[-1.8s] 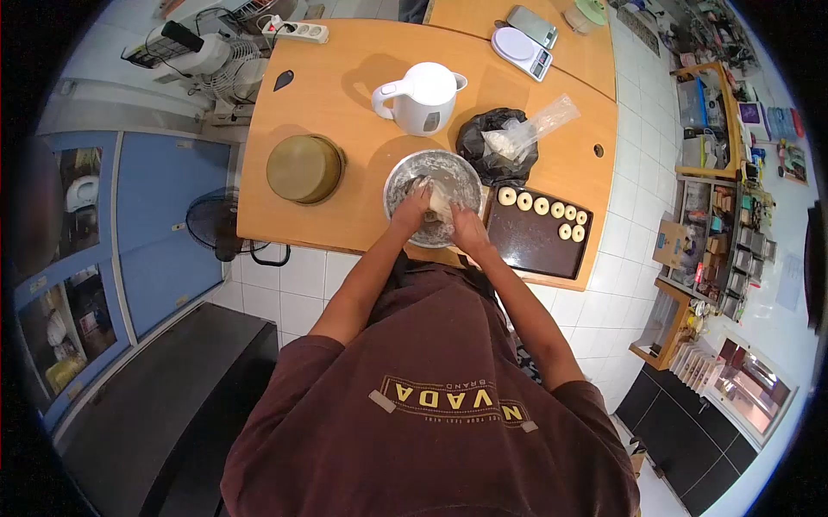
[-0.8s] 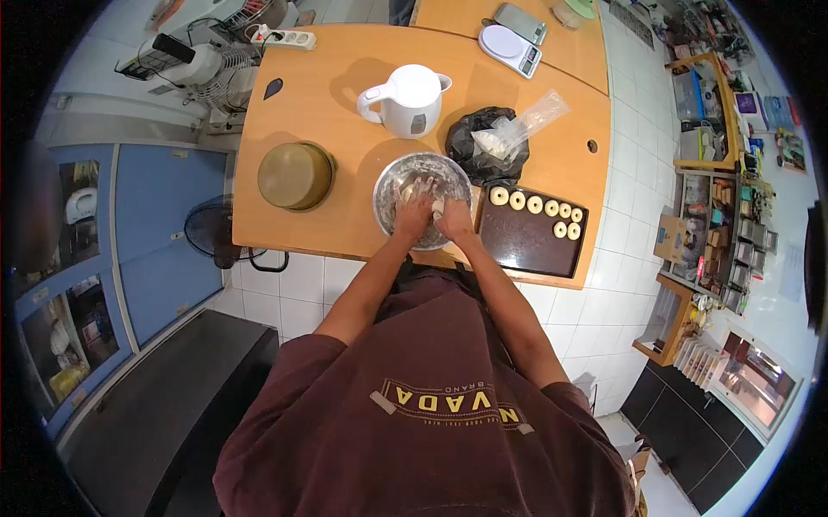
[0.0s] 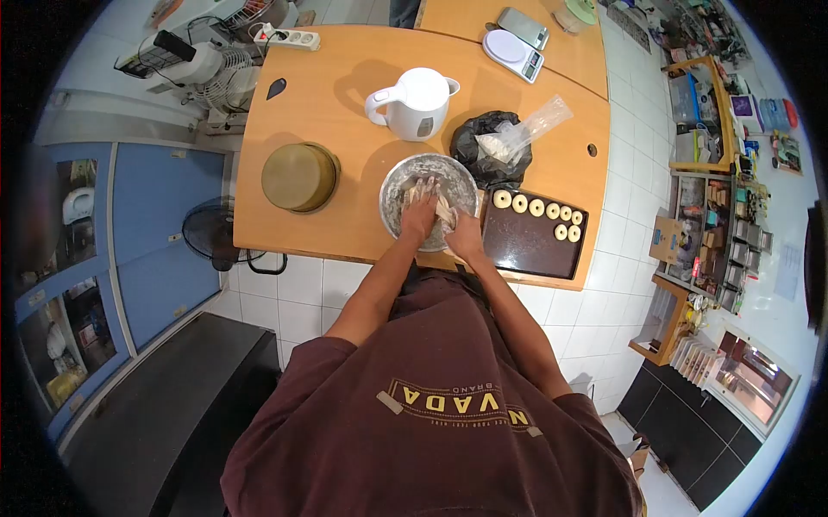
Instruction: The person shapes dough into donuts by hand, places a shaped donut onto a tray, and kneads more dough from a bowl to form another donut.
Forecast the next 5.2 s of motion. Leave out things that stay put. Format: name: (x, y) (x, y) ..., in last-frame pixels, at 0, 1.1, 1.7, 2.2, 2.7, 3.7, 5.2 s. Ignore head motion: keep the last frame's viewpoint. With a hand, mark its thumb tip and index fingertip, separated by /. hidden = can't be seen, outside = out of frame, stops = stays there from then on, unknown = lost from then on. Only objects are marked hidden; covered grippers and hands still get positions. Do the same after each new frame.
small piece of dough: hidden (447, 210) (454, 222) (474, 203) (477, 199) (460, 204) hidden
left hand: (433, 214)/(435, 191) (433, 213)/(442, 191) (434, 210)/(443, 192) (439, 215)/(427, 174) (439, 212)/(436, 174) (402, 149)/(479, 130) (426, 169)/(489, 135)
right hand: (445, 228)/(451, 215) (443, 217)/(451, 207) (451, 225)/(451, 216) (468, 212)/(468, 200) (477, 209)/(479, 187) (463, 222)/(472, 197) (443, 228)/(480, 157)

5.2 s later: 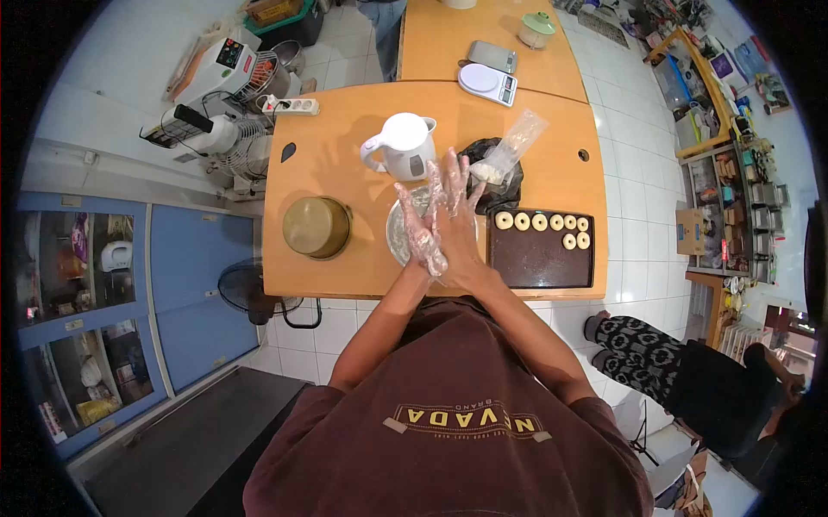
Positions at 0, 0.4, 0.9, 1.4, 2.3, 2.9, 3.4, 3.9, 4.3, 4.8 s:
left hand: (393, 187)/(440, 149) (419, 205)/(432, 166) (349, 213)/(390, 140) (391, 219)/(411, 152) (392, 194)/(399, 120) (338, 228)/(371, 123) unknown
right hand: (411, 231)/(431, 167) (406, 228)/(427, 156) (437, 201)/(442, 143) (389, 212)/(430, 143) unknown

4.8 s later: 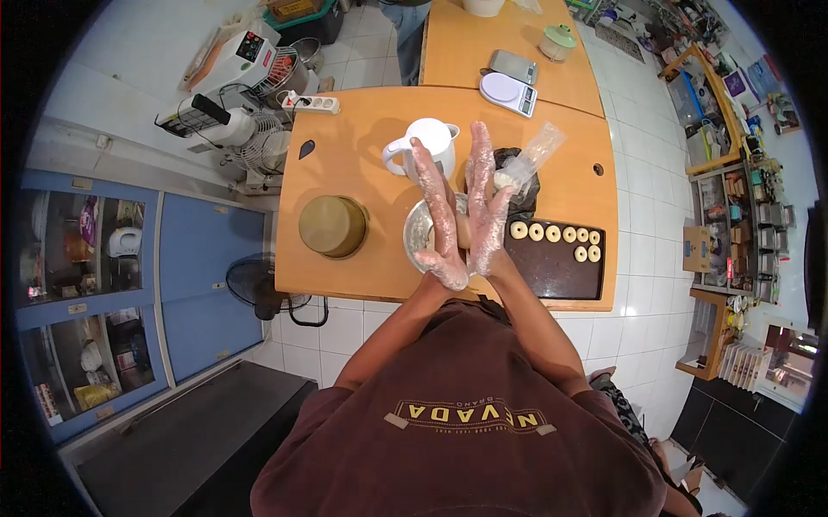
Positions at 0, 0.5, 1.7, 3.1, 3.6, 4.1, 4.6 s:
small piece of dough: (454, 229) (451, 227) (479, 260) (470, 255) (451, 237) (455, 234) (467, 237)

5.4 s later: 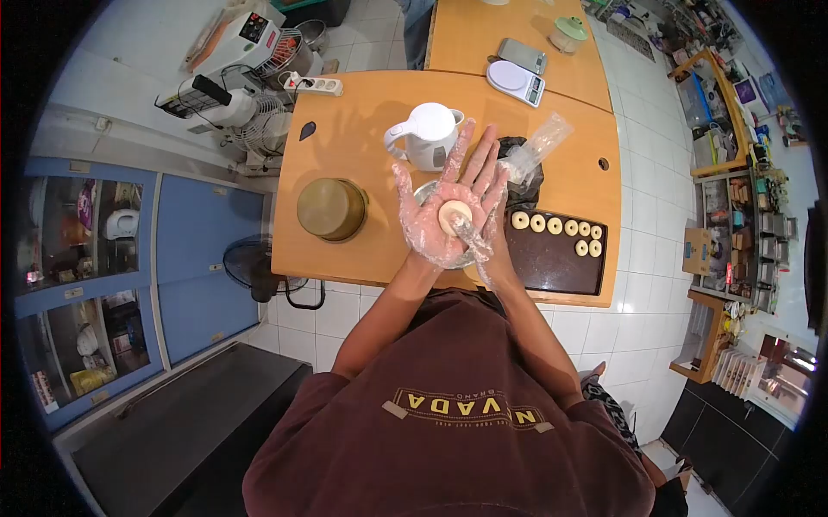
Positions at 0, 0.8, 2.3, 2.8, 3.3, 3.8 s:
left hand: (387, 162)/(468, 124) (363, 165)/(451, 115) (380, 171)/(467, 131) (367, 173)/(445, 130) (375, 172)/(438, 135) (375, 174)/(432, 138)
right hand: (449, 219)/(499, 172) (446, 202)/(496, 159) (444, 214)/(501, 165) (443, 213)/(509, 166) (440, 231)/(453, 191) (439, 234)/(452, 195)

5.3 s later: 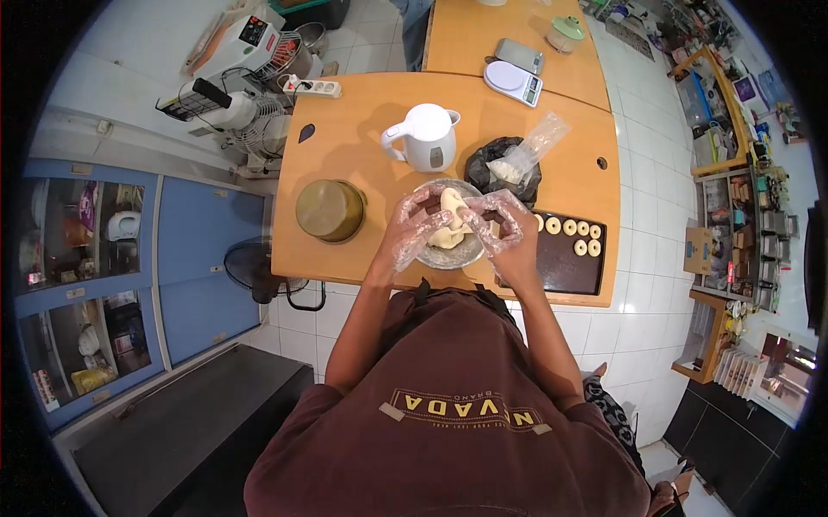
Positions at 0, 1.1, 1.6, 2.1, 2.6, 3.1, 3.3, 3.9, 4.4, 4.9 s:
small piece of dough: (453, 204) (455, 221) (459, 221) (455, 218) (458, 224) (463, 224) (462, 219) (466, 223) (463, 208) (464, 219)
left hand: (448, 217)/(447, 188) (445, 220)/(450, 203) (446, 218)/(454, 204) (437, 214)/(440, 202) (438, 221)/(451, 210) (452, 226)/(457, 212) (455, 228)/(457, 208) (447, 216)/(454, 206) (456, 217)/(460, 197) (448, 209)/(457, 205)
right hand: (468, 215)/(471, 204) (470, 239)/(470, 212) (477, 239)/(479, 216) (477, 238)/(470, 214) (472, 239)/(465, 215) (479, 241)/(478, 219) (476, 233)/(477, 211) (484, 232)/(481, 214) (479, 225)/(481, 203) (476, 231)/(475, 208)

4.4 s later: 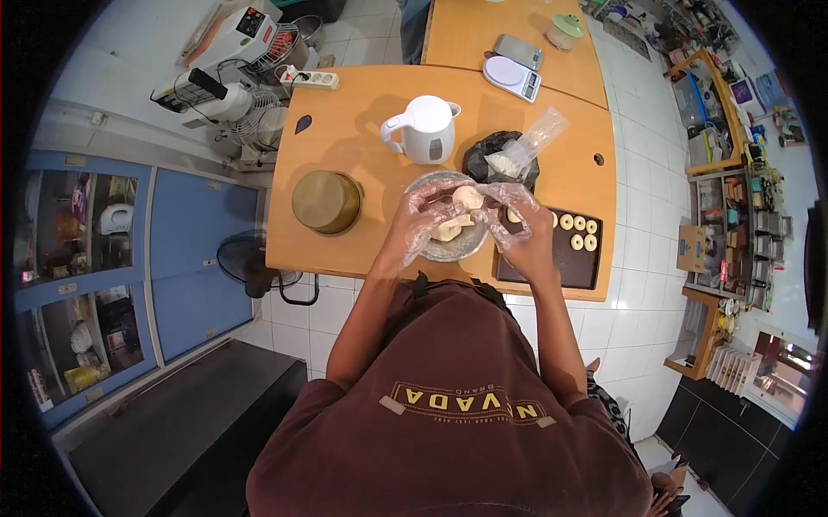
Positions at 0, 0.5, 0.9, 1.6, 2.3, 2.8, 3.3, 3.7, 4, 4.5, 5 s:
small piece of dough: (468, 198) (469, 209) (472, 211) (474, 220) (466, 222) (441, 225) (455, 223) (477, 229) (510, 232) (577, 240) (611, 261)
left hand: (461, 206)/(465, 187) (453, 199)/(461, 195) (458, 201)/(469, 198) (457, 202)/(469, 212) (455, 202)/(464, 221) (395, 165)/(477, 157) (391, 164)/(475, 131) (419, 173)/(498, 133) (453, 172)/(528, 140) (563, 185)/(608, 166) (598, 209)/(639, 195)
right hand: (484, 215)/(487, 193) (481, 221)/(481, 197) (486, 221)/(489, 203) (490, 228)/(488, 213) (485, 228)/(482, 214) (456, 235)/(452, 217) (464, 224)/(528, 154) (476, 232)/(524, 173) (511, 231)/(566, 177) (563, 243)/(603, 197) (605, 258)/(638, 220)

